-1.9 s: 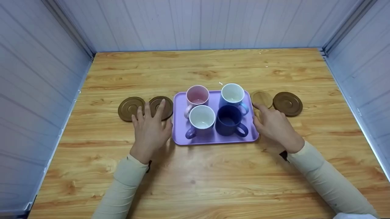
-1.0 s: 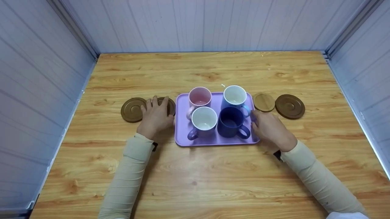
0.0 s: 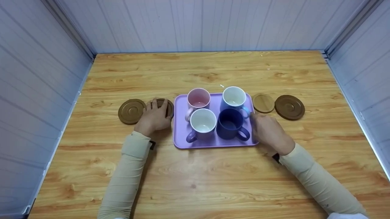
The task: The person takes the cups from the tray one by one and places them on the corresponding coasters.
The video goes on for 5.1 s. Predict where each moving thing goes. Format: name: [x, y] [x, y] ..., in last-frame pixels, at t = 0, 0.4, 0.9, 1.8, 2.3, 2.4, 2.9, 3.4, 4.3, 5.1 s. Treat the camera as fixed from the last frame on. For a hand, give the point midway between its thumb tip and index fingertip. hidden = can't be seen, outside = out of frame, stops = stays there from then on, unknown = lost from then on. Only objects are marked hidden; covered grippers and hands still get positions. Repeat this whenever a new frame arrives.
dark brown wooden coaster: [161, 110] [161, 110] [161, 105] [163, 92] [167, 85] [167, 84] [176, 81] [182, 81] [189, 80] [188, 81]
left hand: [166, 105] [166, 106] [166, 101] [167, 87] [169, 82] [170, 81] [179, 79] [187, 80] [194, 80] [171, 70]

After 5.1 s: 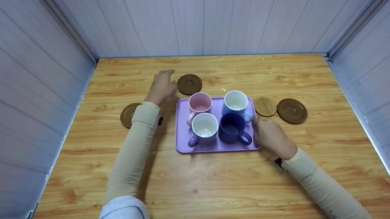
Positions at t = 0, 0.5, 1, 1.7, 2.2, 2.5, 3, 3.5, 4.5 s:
left hand: [172, 75] [157, 82] [160, 97] [177, 118] stops
right hand: [252, 125] [252, 125] [252, 125] [252, 125] [252, 124] [252, 125] [252, 124] [261, 108] [256, 105]

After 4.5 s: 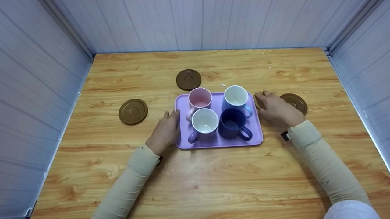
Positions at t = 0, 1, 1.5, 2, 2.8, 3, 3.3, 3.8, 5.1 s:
light bamboo coaster: [264, 100] [261, 90] [256, 84] [247, 79] [238, 77] stops
right hand: [256, 100] [254, 88] [247, 81] [237, 76] [229, 76] [228, 76] [228, 76] [228, 76] [246, 72]

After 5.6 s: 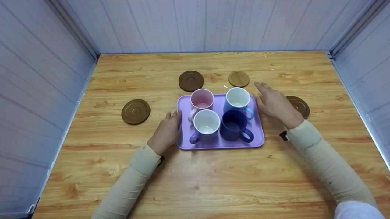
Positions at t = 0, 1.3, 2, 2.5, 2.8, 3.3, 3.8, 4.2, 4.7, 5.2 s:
brown wooden coaster: [136, 112] [136, 112] [136, 112] [136, 112] [136, 112] [136, 112] [136, 111] [136, 111] [136, 111] [141, 104]
left hand: [180, 114] [179, 115] [179, 114] [175, 110] [164, 103] [144, 97] [144, 103] [143, 106] [144, 105] [149, 99]
right hand: [255, 89] [253, 114] stops

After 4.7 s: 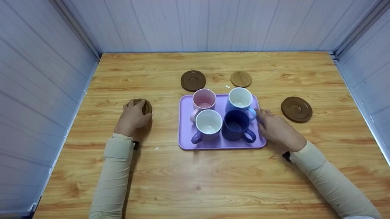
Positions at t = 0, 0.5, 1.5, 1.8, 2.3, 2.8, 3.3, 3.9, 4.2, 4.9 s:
brown wooden coaster: [138, 110] [143, 103] [150, 88] [150, 86] stops
left hand: [146, 104] [151, 98] [157, 85] [157, 82] [157, 80] [157, 79] [156, 76] [158, 81] [166, 92] [181, 117]

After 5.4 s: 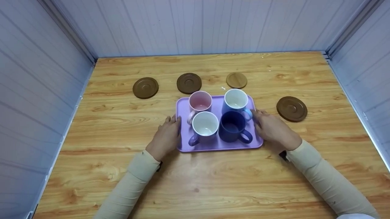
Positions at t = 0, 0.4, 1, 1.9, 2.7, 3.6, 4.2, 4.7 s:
brown wooden coaster: [292, 109] [292, 109] [292, 109] [292, 109] [291, 108] [290, 107] [285, 98] [281, 91]
right hand: [251, 115] [251, 115] [252, 115] [269, 104] [275, 100] [274, 102] [270, 93] [266, 85]

